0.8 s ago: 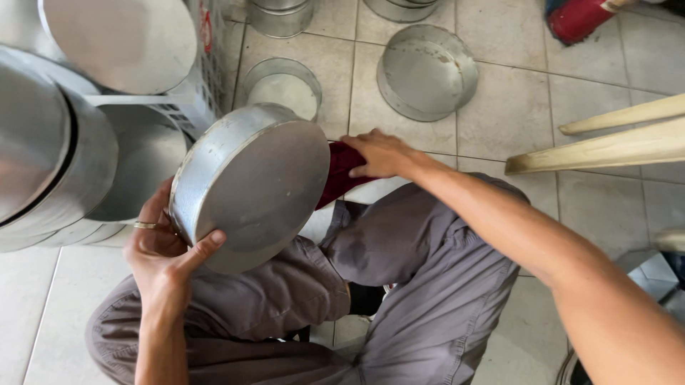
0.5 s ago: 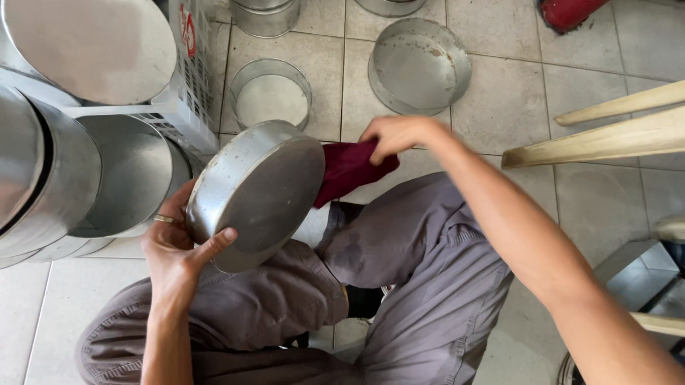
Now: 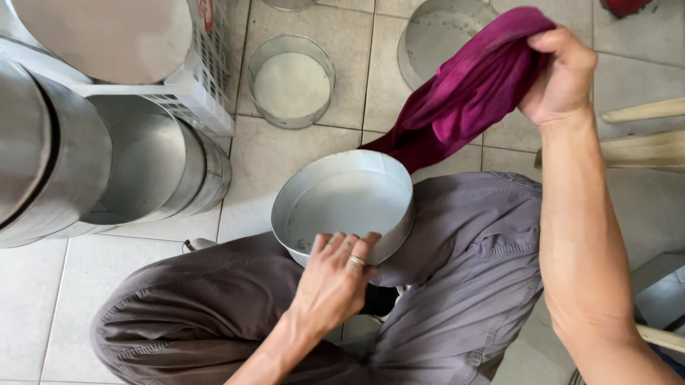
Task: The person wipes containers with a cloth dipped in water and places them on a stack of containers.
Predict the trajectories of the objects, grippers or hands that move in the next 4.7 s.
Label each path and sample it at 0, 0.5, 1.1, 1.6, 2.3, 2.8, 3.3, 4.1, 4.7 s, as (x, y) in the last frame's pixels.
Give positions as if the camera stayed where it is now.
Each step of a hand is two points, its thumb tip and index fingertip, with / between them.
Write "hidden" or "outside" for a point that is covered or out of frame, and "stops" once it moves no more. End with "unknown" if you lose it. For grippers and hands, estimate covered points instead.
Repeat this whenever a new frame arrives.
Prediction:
round metal pan: (342, 207) (314, 180) (285, 163) (280, 166) (281, 154) (278, 164) (277, 152) (280, 165) (315, 186)
magenta cloth: (469, 91) (488, 86) (415, 142) (327, 197) (274, 214) (296, 210) (273, 179) (296, 209) (327, 132)
left hand: (373, 275)/(374, 241) (299, 201)/(290, 176) (250, 167)/(256, 158) (250, 176)/(256, 169) (257, 178)/(263, 164) (260, 183)/(266, 174) (254, 200)/(260, 194) (256, 194)/(272, 195) (297, 216)/(302, 228)
right hand: (535, 47)/(518, 36) (582, 8)/(513, 19) (453, 71)/(422, 75) (309, 252)/(304, 222) (273, 196)/(263, 197) (270, 233)/(276, 213) (263, 206)/(245, 194) (272, 222)/(263, 217) (332, 122)/(325, 114)

